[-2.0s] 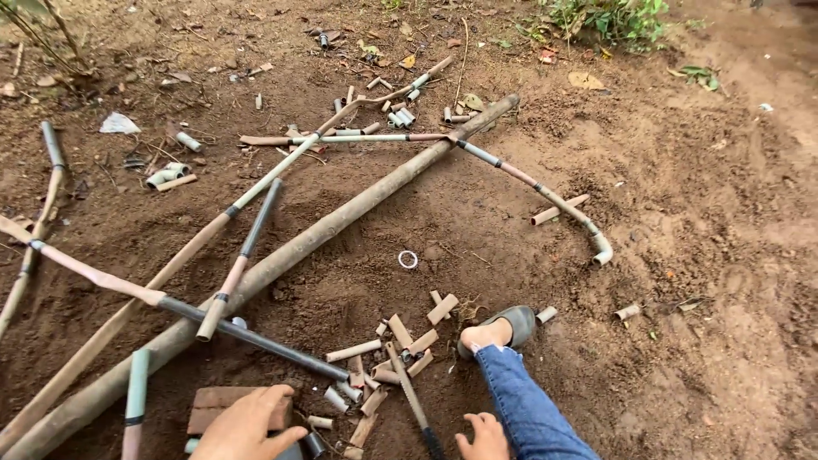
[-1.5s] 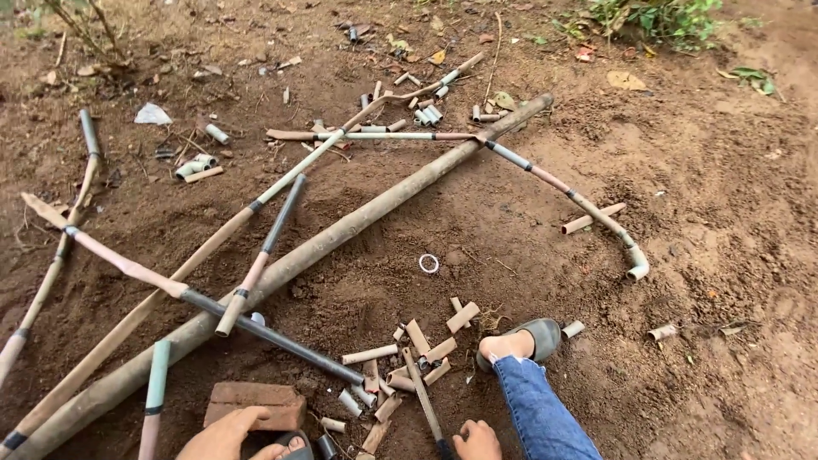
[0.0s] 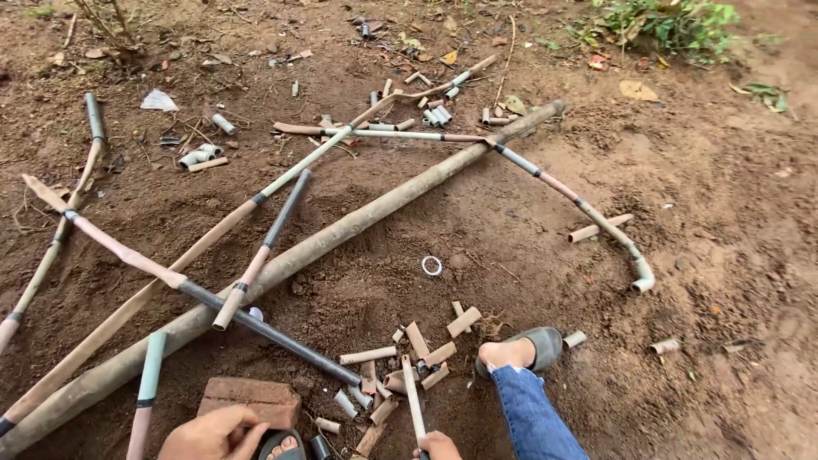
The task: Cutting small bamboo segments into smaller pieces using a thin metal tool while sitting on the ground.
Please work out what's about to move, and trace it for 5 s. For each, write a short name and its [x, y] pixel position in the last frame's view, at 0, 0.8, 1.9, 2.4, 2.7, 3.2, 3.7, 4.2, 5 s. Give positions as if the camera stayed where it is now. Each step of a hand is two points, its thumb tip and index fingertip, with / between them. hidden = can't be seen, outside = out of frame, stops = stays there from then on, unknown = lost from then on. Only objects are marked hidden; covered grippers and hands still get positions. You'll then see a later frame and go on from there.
thin metal blade with black handle: [415, 411] [471, 428] [453, 441] [460, 433] [465, 428] [472, 420] [482, 422] [478, 426] [472, 424]
short tan tube segment: [368, 355] [368, 355] [368, 355] [388, 355] [389, 354] [399, 288] [372, 268] [377, 275] [366, 287]
left hand: [255, 432]/[256, 434] [391, 392]/[385, 384] [375, 383]/[378, 384] [380, 365]/[372, 355] [374, 362]/[371, 358] [393, 279]/[399, 281] [366, 263]/[383, 249] [381, 276]/[388, 254] [360, 271]/[389, 269]
right hand: [421, 441]/[419, 443] outside outside unknown

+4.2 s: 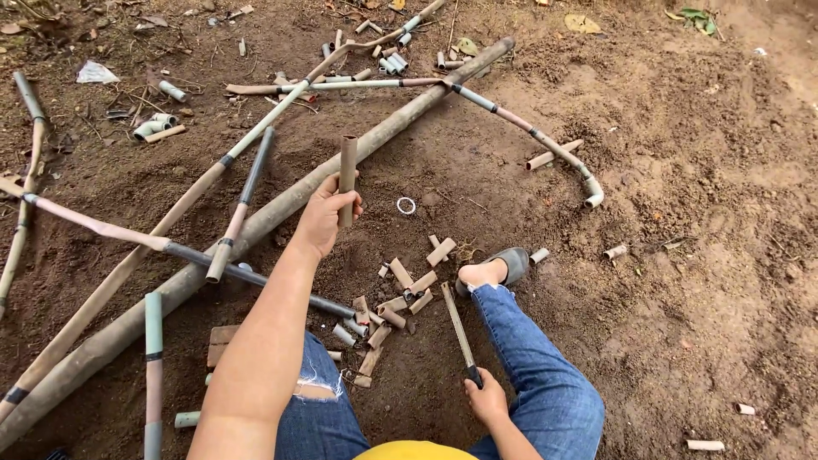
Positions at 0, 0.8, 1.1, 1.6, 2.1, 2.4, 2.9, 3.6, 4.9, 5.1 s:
thin metal blade with black handle: [460, 335] [455, 334] [455, 332] [469, 287] [404, 253] [410, 251] [401, 257] [408, 283] [413, 290] [408, 294]
short tan tube segment: [348, 181] [335, 192] [303, 191] [324, 211] [391, 226] [418, 246] [429, 258] [434, 255] [435, 279] [432, 276]
left hand: [352, 194]/[357, 173] [332, 189]/[360, 184] [324, 184]/[335, 173] [346, 203]/[349, 233] [342, 220]/[329, 248] [363, 229]/[344, 264] [378, 244]/[369, 260] [379, 242]/[370, 263] [397, 263]/[386, 282] [391, 261]/[382, 283]
right hand: [469, 384]/[470, 374] [466, 385]/[471, 373] [464, 383]/[471, 372] [479, 339]/[470, 334] [428, 342]/[424, 311] [432, 341]/[427, 315] [425, 339]/[417, 313] [425, 343]/[420, 319] [432, 348]/[413, 341] [429, 353]/[411, 346]

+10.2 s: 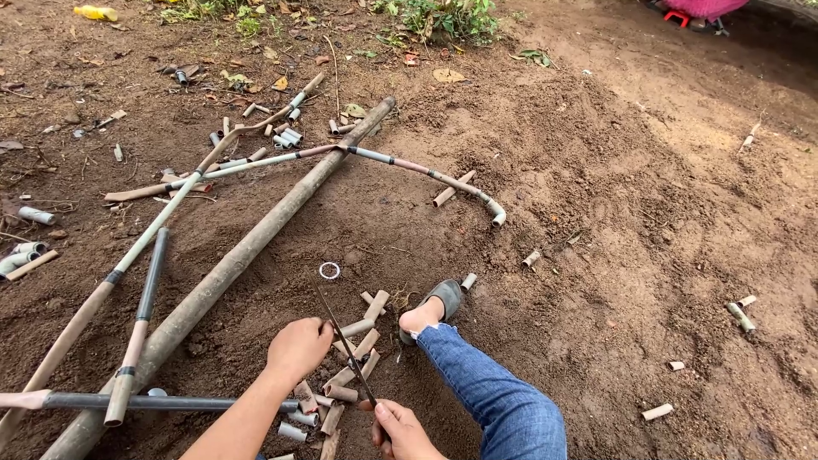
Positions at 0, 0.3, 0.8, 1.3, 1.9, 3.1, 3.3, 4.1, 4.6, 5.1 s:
thin metal blade with black handle: [348, 351] [347, 351] [355, 346] [350, 330] [355, 337] [346, 336] stops
left hand: [323, 326]/[319, 346] [322, 324]/[319, 348] [334, 327]/[334, 351] [323, 313]/[320, 334] [328, 339]/[323, 350] [329, 343]/[324, 353] [338, 355]/[334, 358] [327, 346]/[321, 357] [330, 347]/[328, 350] [329, 350]/[327, 357]
right hand: [380, 404]/[362, 410] [381, 405]/[362, 410] [381, 394]/[362, 400] [382, 384]/[363, 390] [386, 386]/[368, 391] [378, 390]/[359, 396] stops

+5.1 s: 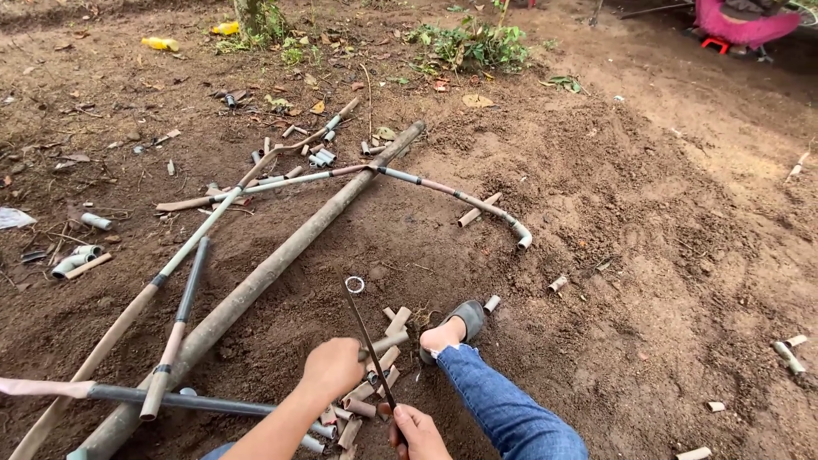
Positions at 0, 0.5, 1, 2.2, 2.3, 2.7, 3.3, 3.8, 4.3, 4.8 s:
thin metal blade with black handle: [371, 350] [376, 351] [375, 349] [388, 350] stops
short tan tube segment: [381, 345] [386, 353] [387, 354] [392, 350] [395, 364] [394, 354] [388, 355] [390, 351] [393, 349] [398, 355]
left hand: [354, 362]/[353, 369] [361, 371]/[355, 378] [363, 369]/[356, 379] [363, 370]/[359, 375] [373, 378]/[359, 376] [370, 373]/[363, 376] [363, 369]/[356, 379] [365, 368]/[358, 376] [371, 365]/[363, 371] [376, 361]/[366, 375]
right hand: [401, 407]/[382, 412] [402, 409]/[383, 414] [404, 409]/[385, 413] [414, 404]/[396, 407] [414, 402]/[396, 407] [416, 402]/[400, 403] [412, 407]/[393, 410] stops

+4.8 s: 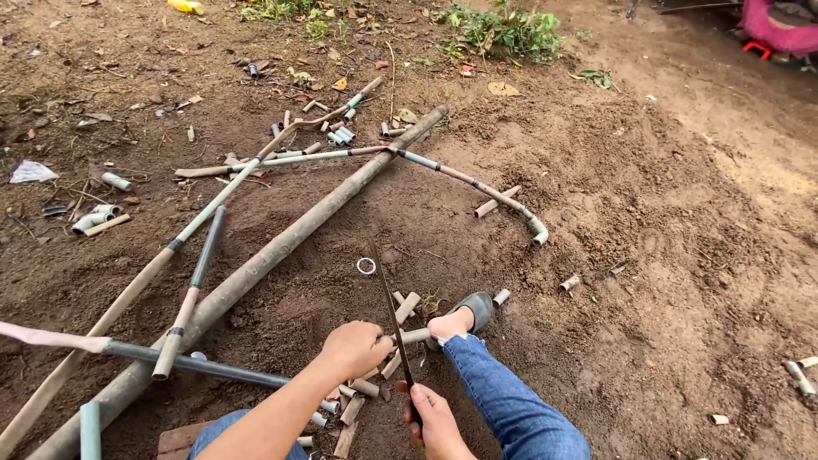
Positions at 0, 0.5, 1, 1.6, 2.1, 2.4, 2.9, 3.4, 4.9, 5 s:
left hand: [383, 342]/[372, 354] [384, 328]/[370, 349] [386, 336]/[372, 351] [381, 330]/[371, 350] [383, 336]/[371, 349] [378, 326]/[367, 341] [378, 325]/[367, 343] [377, 319]/[369, 339] [380, 330]/[370, 345] [376, 318]/[367, 341]

